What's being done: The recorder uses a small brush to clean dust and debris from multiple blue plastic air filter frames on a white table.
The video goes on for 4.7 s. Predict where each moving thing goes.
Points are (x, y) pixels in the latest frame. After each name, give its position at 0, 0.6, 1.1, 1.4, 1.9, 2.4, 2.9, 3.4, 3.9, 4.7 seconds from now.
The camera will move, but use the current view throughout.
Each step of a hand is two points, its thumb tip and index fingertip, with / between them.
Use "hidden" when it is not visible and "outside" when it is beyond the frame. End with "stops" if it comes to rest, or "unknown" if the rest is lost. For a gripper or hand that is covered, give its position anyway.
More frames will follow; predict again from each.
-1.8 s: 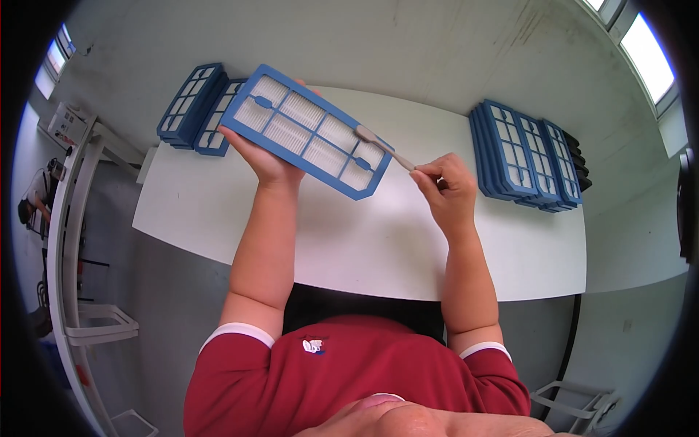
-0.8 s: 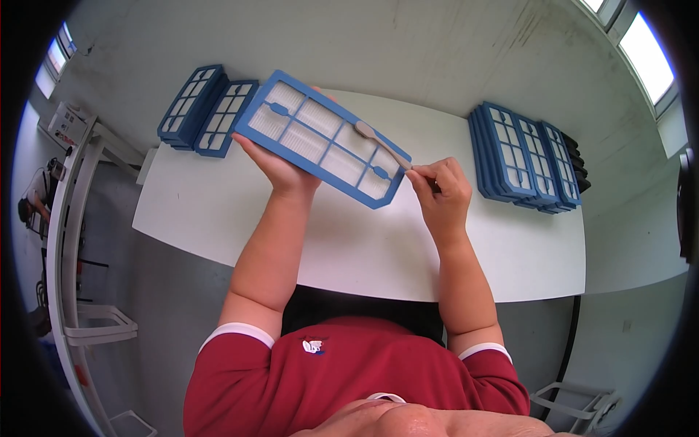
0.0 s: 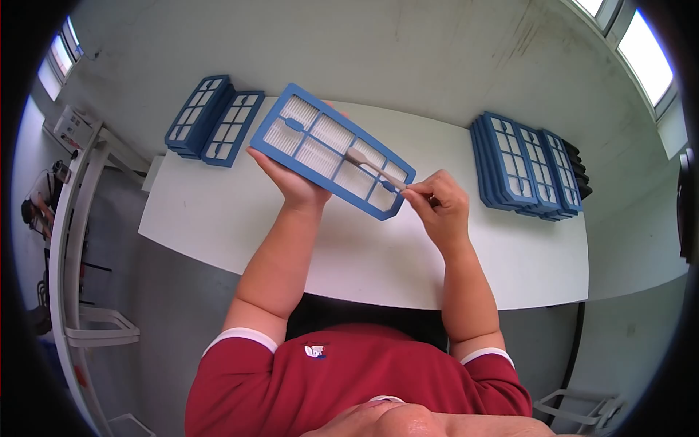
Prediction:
blue-framed air filter: (337, 152) (348, 158) (353, 163) (355, 166) (363, 168) (372, 175) (377, 180) (375, 182) (375, 176) (361, 160)
left hand: (243, 151)/(296, 99) (252, 156)/(304, 102) (259, 160)/(306, 105) (265, 161)/(309, 104) (274, 158)/(322, 104) (288, 165)/(337, 109) (297, 168)/(347, 114) (298, 157)/(353, 112) (296, 149)/(345, 110) (273, 130)/(337, 108)
right hand: (407, 191)/(413, 189) (403, 191)/(408, 189) (410, 184)/(416, 183) (402, 189)/(410, 188) (410, 184)/(416, 184) (407, 186)/(411, 186) (408, 183)/(414, 182) (407, 187)/(410, 185) (424, 176)/(430, 173) (418, 178)/(413, 171)

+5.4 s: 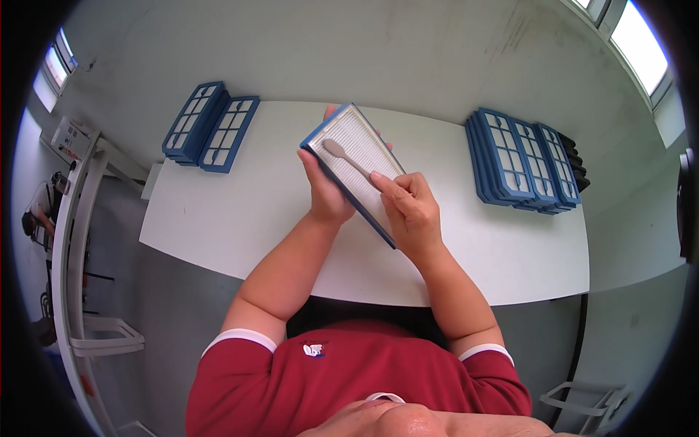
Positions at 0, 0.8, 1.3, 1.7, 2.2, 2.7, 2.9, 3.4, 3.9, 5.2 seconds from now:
blue-framed air filter: (358, 169) (363, 173) (366, 178) (356, 171) (349, 166) (348, 163) (348, 164) (337, 156) (340, 158) (334, 156)
left hand: (291, 149)/(340, 107) (296, 148)/(346, 110) (292, 148)/(342, 109) (285, 145)/(333, 107) (275, 145)/(320, 102) (272, 143)/(315, 103) (273, 145)/(317, 103) (255, 145)/(308, 101) (257, 149)/(313, 104) (248, 147)/(300, 101)
right hand: (388, 194)/(376, 172) (386, 192)/(375, 175) (406, 180)/(399, 162) (401, 185)/(392, 170) (395, 190)/(387, 174) (378, 205)/(369, 192) (392, 191)/(385, 178) (385, 202)/(381, 190) (386, 199)/(387, 190) (404, 181)/(405, 173)

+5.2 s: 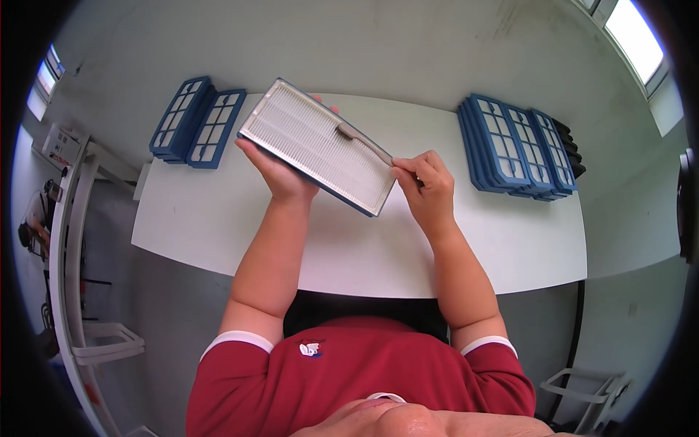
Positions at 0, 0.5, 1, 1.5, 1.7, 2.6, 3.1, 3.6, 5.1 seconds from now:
blue-framed air filter: (321, 147) (300, 139) (298, 138) (294, 140) (296, 138) (290, 136) (291, 139) (323, 162) (524, 135)
left hand: (233, 142)/(285, 92) (214, 147)/(259, 93) (211, 149)/(255, 92) (206, 151)/(249, 94) (207, 148)/(254, 90) (201, 147)/(247, 90) (205, 143)/(248, 91) (241, 132)/(302, 93) (325, 127)/(357, 124)
right hand: (394, 170)/(395, 162) (381, 187)/(380, 181) (385, 181)/(386, 175) (393, 176)/(395, 171) (398, 172)/(399, 167) (405, 165)/(407, 162) (416, 157)/(415, 154) (382, 186)/(376, 197) (524, 160)/(535, 164)

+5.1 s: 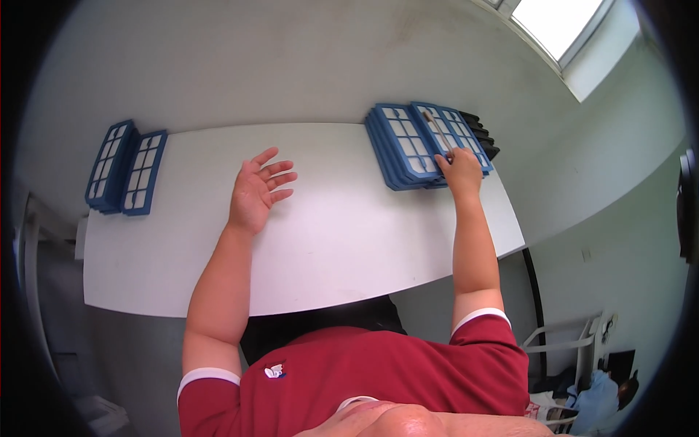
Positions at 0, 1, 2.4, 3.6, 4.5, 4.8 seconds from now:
blue-framed air filter: (440, 135) (447, 143) (268, 175) (264, 184) (254, 179) (252, 181)
blue-framed air filter: (144, 172) (220, 169) (267, 177) (264, 185) (250, 181) (246, 185)
left hand: (251, 156)/(280, 149) (231, 195)/(224, 177) (200, 180)/(248, 133) (193, 185)/(243, 135) (174, 187)/(225, 134) (173, 188)/(224, 132)
right hand: (443, 158)/(454, 160) (350, 158)/(342, 157) (309, 196)/(294, 178) (302, 202)/(293, 191) (300, 208)/(292, 199) (314, 194)/(308, 184)

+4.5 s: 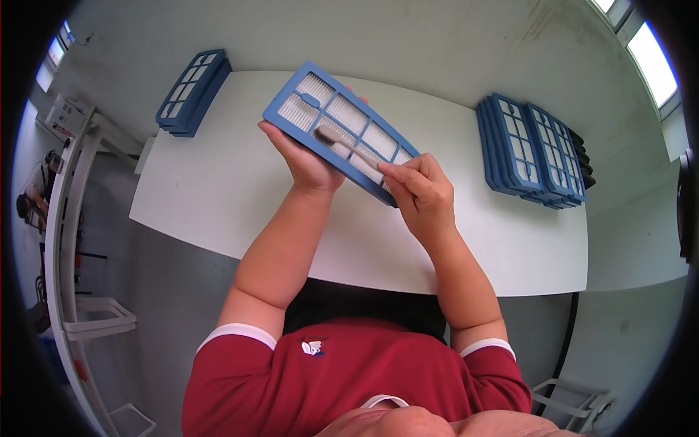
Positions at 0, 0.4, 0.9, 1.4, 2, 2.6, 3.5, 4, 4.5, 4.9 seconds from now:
blue-framed air filter: (344, 133) (342, 136) (329, 127) (326, 126) (318, 123) (306, 124) (296, 120) (286, 120) (295, 118) (299, 122)
blue-framed air filter: (344, 133) (342, 136) (330, 126) (326, 126) (318, 123) (307, 122) (295, 118) (286, 117) (290, 115) (294, 119)
left hand: (251, 125)/(318, 80) (250, 126)/(318, 78) (232, 128)/(299, 71) (226, 134)/(286, 71) (217, 129)/(277, 69) (206, 128)/(264, 69) (191, 132)/(245, 67) (184, 138)/(235, 68) (184, 136)/(237, 65) (186, 135)/(246, 64)
right hand: (389, 176)/(383, 165) (407, 166)/(404, 153) (385, 184)/(379, 174) (397, 173)/(395, 162) (392, 185)/(387, 174) (399, 185)/(392, 172) (413, 168)/(409, 157) (400, 186)/(398, 175) (416, 176)/(415, 168) (420, 165)/(421, 158)

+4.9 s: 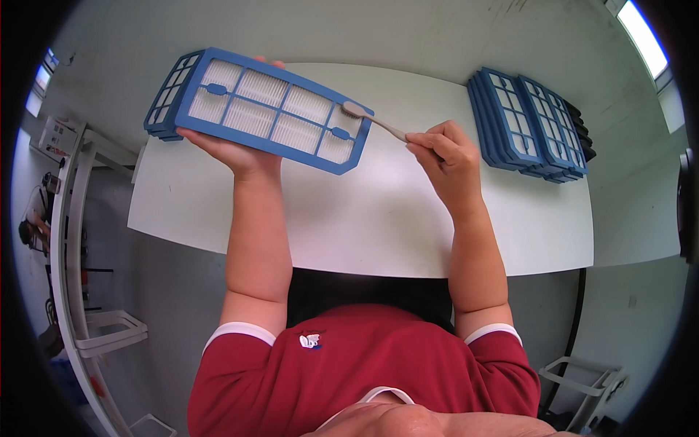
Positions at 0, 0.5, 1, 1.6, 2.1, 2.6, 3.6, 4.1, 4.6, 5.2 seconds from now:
blue-framed air filter: (277, 109) (275, 114) (284, 111) (298, 115) (305, 115) (312, 117) (331, 123) (336, 127) (334, 125) (347, 133)
blue-framed air filter: (277, 109) (275, 114) (284, 111) (298, 115) (305, 115) (312, 117) (331, 123) (336, 127) (334, 125) (347, 133)
left hand: (169, 137)/(224, 60) (168, 139)/(215, 62) (176, 131)/(228, 59) (186, 139)/(239, 61) (198, 132)/(257, 58) (205, 133)/(262, 61) (221, 142)/(274, 67) (232, 134)/(290, 67) (234, 127)/(290, 66) (251, 133)/(305, 63)
right hand: (412, 145)/(412, 137) (407, 160)/(405, 153) (412, 144)/(413, 136) (401, 158)/(400, 150) (399, 147)/(404, 139) (395, 154)/(397, 144) (396, 147)/(398, 136) (392, 154)/(391, 143) stops

